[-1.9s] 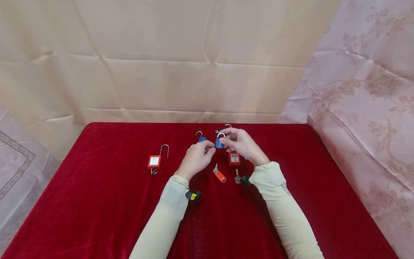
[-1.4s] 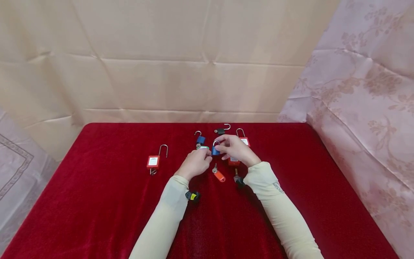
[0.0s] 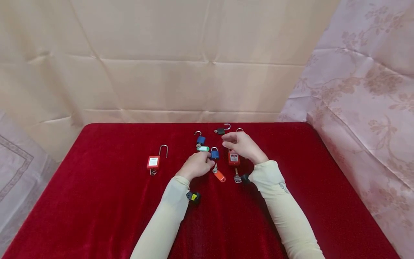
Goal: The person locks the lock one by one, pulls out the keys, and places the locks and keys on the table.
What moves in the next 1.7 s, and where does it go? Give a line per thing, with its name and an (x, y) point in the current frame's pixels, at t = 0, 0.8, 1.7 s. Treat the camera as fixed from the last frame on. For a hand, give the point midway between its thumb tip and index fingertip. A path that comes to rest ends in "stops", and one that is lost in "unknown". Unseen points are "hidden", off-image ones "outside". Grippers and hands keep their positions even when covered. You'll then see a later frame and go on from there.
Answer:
left hand: (214, 162) (219, 158) (221, 158)
right hand: (224, 142) (242, 135) (244, 139)

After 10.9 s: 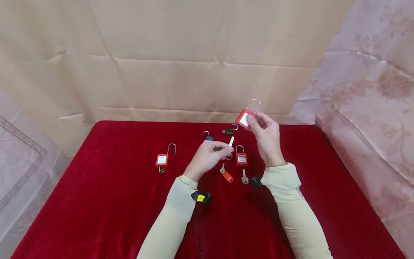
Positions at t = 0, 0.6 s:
silver key on a ring: (230, 147) (239, 155)
left hand: (233, 148) (242, 159)
right hand: (245, 116) (255, 116)

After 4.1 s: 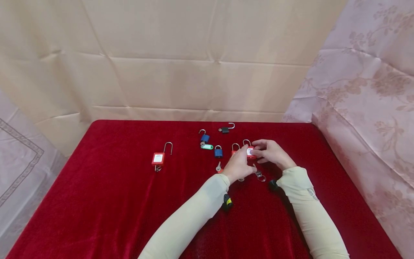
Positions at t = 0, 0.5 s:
left hand: (253, 156) (244, 150)

